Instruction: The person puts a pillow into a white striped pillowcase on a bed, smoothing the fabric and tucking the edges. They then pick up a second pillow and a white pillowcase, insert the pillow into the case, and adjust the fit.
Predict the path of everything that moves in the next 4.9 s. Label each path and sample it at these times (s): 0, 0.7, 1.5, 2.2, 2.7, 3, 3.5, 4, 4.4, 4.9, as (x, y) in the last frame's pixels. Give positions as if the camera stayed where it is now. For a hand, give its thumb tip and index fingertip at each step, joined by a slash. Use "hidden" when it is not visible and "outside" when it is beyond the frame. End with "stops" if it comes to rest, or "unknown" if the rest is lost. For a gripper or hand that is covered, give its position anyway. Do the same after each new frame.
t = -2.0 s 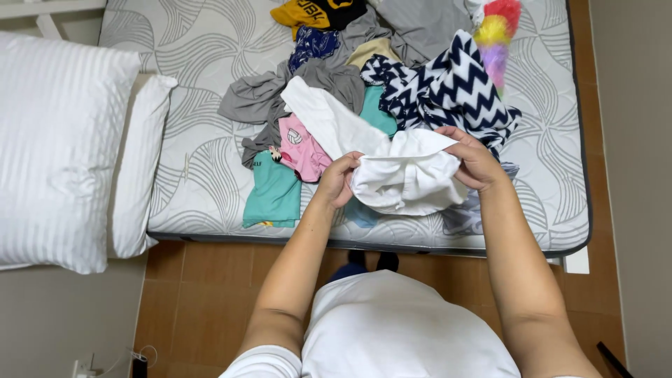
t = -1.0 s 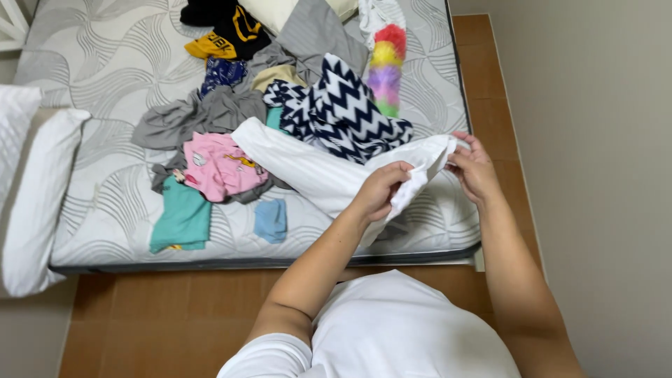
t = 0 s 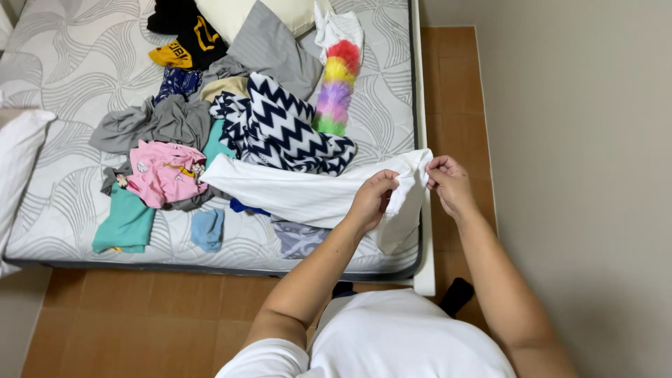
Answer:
white striped pillowcase: (328, 196) (395, 194) (387, 136) (394, 14) (379, 24) (389, 50) stops
left hand: (396, 184)/(398, 181) (495, 157)/(497, 156) (461, 23)/(450, 8) outside outside outside outside (360, 85)/(361, 85) (369, 57)/(366, 57) (350, 19)/(349, 20)
right hand: (429, 169)/(432, 167) (525, 145)/(509, 141) outside outside outside outside outside (374, 80)/(368, 86) (384, 51)/(379, 58) outside/(352, 4)

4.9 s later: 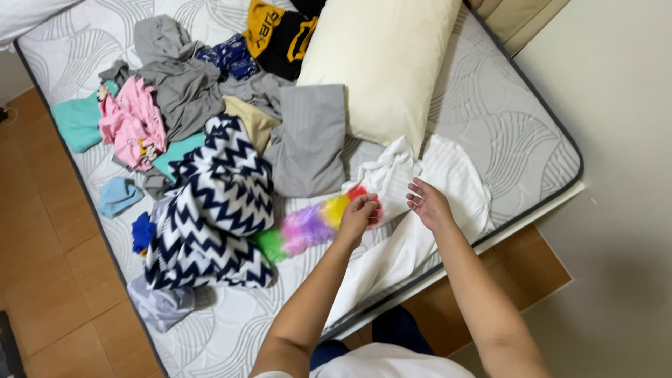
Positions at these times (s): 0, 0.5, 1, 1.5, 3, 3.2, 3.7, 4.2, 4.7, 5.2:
white striped pillowcase: (412, 239) (412, 239) (412, 239) (412, 239) (412, 239) (412, 239) (412, 239) (419, 216) outside outside
cream pillow: (383, 61) (391, 45) (397, 13) (343, 179) (230, 249) (242, 257) (241, 251) (223, 241) (222, 322) outside
left hand: (373, 203)/(377, 198) (393, 173)/(394, 168) (379, 161)/(382, 156) (227, 218)/(262, 192) (294, 289)/(279, 281) (355, 278)/(347, 272) (294, 281)/(309, 281) (251, 291)/(258, 290) (245, 375)/(252, 372) outside
right hand: (419, 183)/(413, 180) (413, 130)/(414, 132) (461, 21)/(442, 22) (345, 230)/(321, 205) (372, 281)/(370, 278) (396, 275)/(393, 275) (400, 265)/(403, 273) (386, 258)/(385, 260) outside outside

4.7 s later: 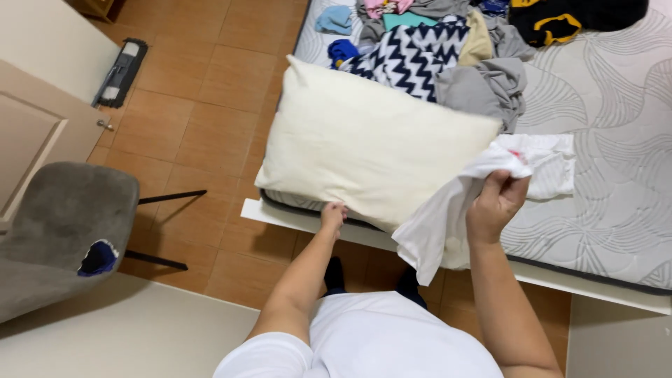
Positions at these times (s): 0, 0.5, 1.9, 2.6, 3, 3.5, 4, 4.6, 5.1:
white striped pillowcase: (446, 210) (386, 163) (380, 124) (357, 111) (350, 109) (373, 110) (364, 80) (346, 75) (335, 72)
cream pillow: (373, 147) (330, 136) stops
left hand: (342, 200)/(345, 204) (329, 191)/(337, 182) (289, 67)/(291, 72) (255, 25)/(264, 29) (274, 43)/(278, 36) (294, 19)/(294, 14) (288, 13)/(292, 11) outside (241, 4)/(249, 2)
right hand: (501, 167)/(501, 161) (437, 114)/(430, 111) (306, 97)/(330, 86) (279, 73)/(280, 78) (327, 52)/(329, 50) (303, 96)/(319, 85) (379, 90)/(405, 77) (381, 91)/(397, 76) (391, 39)/(385, 43)

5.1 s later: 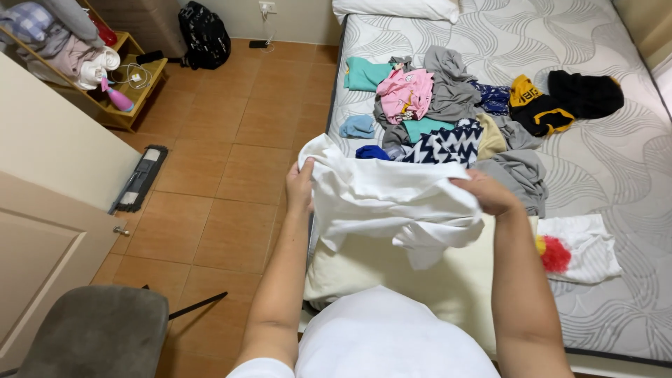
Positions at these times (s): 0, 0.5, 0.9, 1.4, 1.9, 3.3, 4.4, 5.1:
white striped pillowcase: (391, 202) (402, 240) (392, 222) (404, 243) (385, 220) (421, 215) (369, 212) (349, 217)
left hand: (310, 159)/(316, 155) (363, 172)/(371, 175) (336, 155)/(347, 156) (394, 201)/(397, 176) (333, 156)/(334, 155) (434, 186)/(438, 190) (307, 167)/(311, 166) (357, 202)/(357, 195)
right hand: (451, 181)/(441, 180) (385, 199)/(396, 173) (420, 192)/(422, 188) (393, 189)/(398, 182) (447, 199)/(450, 190) (467, 200)/(459, 193) (415, 199)/(419, 200) (365, 176)/(364, 179)

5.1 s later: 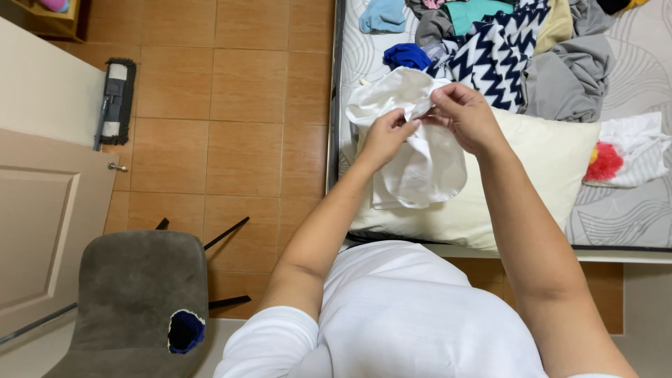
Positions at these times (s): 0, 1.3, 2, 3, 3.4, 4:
white striped pillowcase: (412, 147) (415, 131) (424, 138) (290, 65) (440, 85) (475, 76)
cream pillow: (475, 184) (475, 184) (475, 184) (471, 171) (473, 172) (513, 176)
left hand: (420, 127)/(416, 117) (345, 93)/(328, 76) (434, 99)/(432, 89) (172, 57)/(182, 18) (423, 5)/outside (509, 5)/(487, 1)
right hand: (438, 94)/(435, 98) (486, 78)/(477, 69) (440, 139)/(442, 125) (402, 124)/(424, 95) (505, 118)/(511, 104) (572, 138)/(585, 107)

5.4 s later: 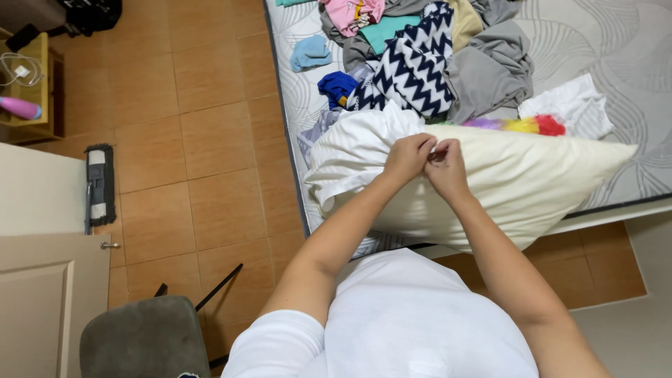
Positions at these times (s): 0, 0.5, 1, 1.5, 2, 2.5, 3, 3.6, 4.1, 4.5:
white striped pillowcase: (355, 149) (351, 144) (386, 155) (392, 131) (378, 128) (375, 124) (372, 114) (375, 118) (385, 99) (394, 84)
cream pillow: (483, 184) (475, 186) (519, 190) (481, 184) (474, 166) (457, 155) (449, 152) (453, 152) (468, 150) (492, 142)
left hand: (434, 140)/(434, 140) (397, 154)/(393, 142) (465, 148)/(466, 136) (379, 184)/(373, 172) (384, 190)/(382, 186) (349, 198)/(344, 190) (321, 182)/(318, 176) (347, 186)/(336, 182) (360, 165)/(354, 161) (345, 123)/(341, 116)
right hand: (425, 155)/(439, 149) (424, 146)/(430, 135) (456, 159)/(454, 147) (450, 133)/(459, 129) (399, 187)/(401, 167) (367, 205)/(375, 176) (372, 181)/(378, 176) (370, 204)/(371, 189) (399, 176)/(397, 157) (440, 148)/(446, 128)

